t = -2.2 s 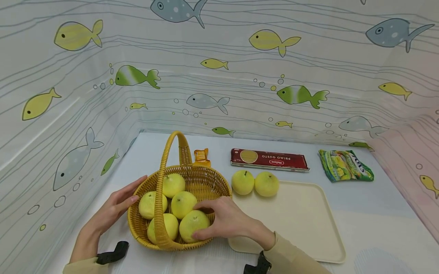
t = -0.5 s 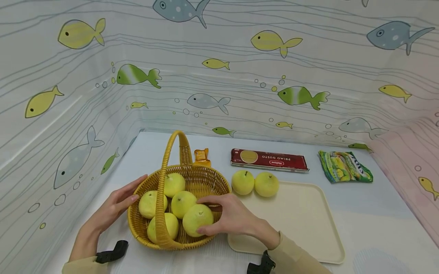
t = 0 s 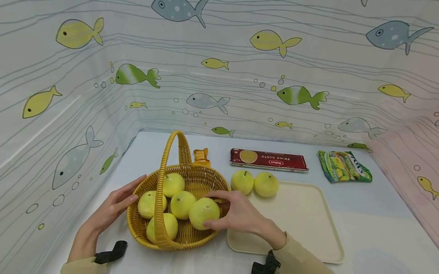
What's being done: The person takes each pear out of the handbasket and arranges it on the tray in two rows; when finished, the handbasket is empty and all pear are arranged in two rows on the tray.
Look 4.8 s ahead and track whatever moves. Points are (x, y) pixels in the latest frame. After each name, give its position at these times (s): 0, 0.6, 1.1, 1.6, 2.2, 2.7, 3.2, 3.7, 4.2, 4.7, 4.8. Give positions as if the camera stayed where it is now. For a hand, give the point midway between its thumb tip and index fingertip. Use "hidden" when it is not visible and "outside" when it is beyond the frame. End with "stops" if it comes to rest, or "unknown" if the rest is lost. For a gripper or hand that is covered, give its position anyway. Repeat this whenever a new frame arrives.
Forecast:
yellow-green pear: (204, 214) (217, 207) (228, 206) (239, 205) (254, 205) (269, 205) (287, 202) (295, 196) (294, 192) stops
right hand: (199, 212) (213, 204) (225, 203) (235, 203) (251, 202) (266, 202) (283, 199) (294, 190) (292, 187) stops

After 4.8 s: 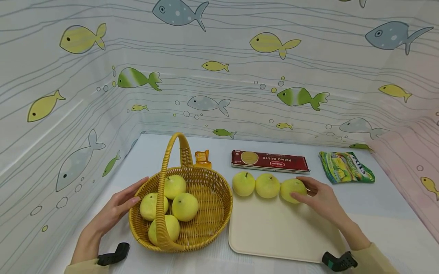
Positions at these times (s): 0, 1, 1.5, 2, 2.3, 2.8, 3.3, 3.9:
right hand: (291, 186) (289, 183) (289, 183) (290, 184) (296, 180) (287, 178) (266, 182) (237, 190)

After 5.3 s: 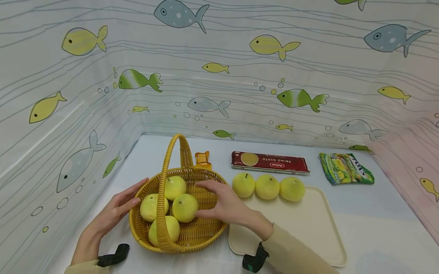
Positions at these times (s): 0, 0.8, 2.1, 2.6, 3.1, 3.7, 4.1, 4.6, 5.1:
right hand: (190, 201) (181, 205) (180, 211) (180, 211) (181, 212) (182, 210) stops

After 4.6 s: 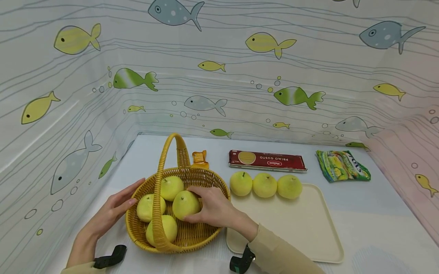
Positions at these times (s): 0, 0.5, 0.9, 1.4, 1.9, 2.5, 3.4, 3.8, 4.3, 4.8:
yellow-green pear: (186, 205) (186, 206) (192, 199) (209, 196) (221, 194) (237, 194) (270, 192) (290, 190) (311, 189) (318, 187)
right hand: (179, 207) (180, 208) (187, 201) (203, 197) (217, 196) (234, 194) (267, 192) (288, 190) (310, 189) (321, 186)

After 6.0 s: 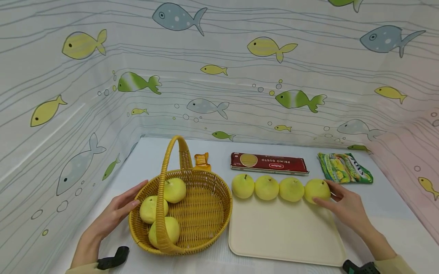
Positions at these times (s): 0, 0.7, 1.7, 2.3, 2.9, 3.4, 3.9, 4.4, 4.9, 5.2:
right hand: (317, 190) (315, 188) (316, 188) (316, 181) (290, 182) (257, 187) (226, 194) (198, 205) (180, 214) (168, 221)

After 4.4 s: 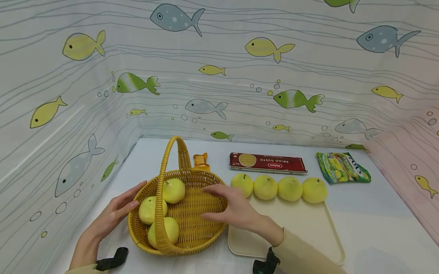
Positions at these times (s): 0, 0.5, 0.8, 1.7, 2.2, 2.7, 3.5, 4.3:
right hand: (197, 205) (179, 215) (167, 221) (162, 229) stops

